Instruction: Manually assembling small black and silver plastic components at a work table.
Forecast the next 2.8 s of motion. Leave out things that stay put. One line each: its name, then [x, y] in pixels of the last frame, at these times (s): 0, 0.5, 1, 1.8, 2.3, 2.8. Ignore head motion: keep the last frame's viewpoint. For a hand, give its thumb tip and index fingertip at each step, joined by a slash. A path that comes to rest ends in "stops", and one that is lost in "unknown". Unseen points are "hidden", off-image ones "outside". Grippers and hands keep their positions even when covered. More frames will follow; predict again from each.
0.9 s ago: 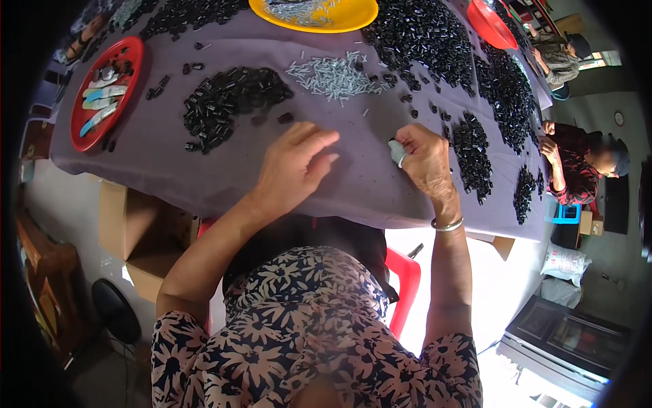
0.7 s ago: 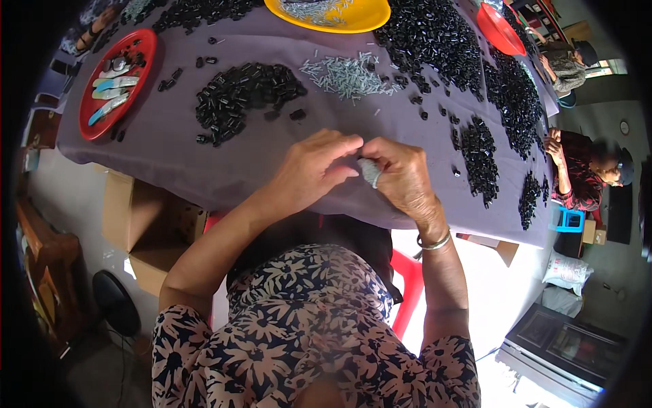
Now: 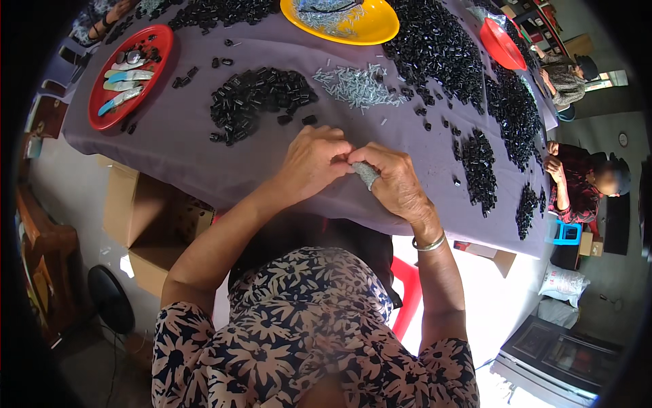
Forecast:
small silver plastic pin: hidden hidden [360, 153] [343, 156] [357, 167] [358, 162]
right hand: [360, 167]/[354, 158] [388, 116]/[389, 119] [363, 148]/[359, 144] [351, 158]/[350, 149] [407, 145]/[407, 139] [429, 129]/[424, 123]

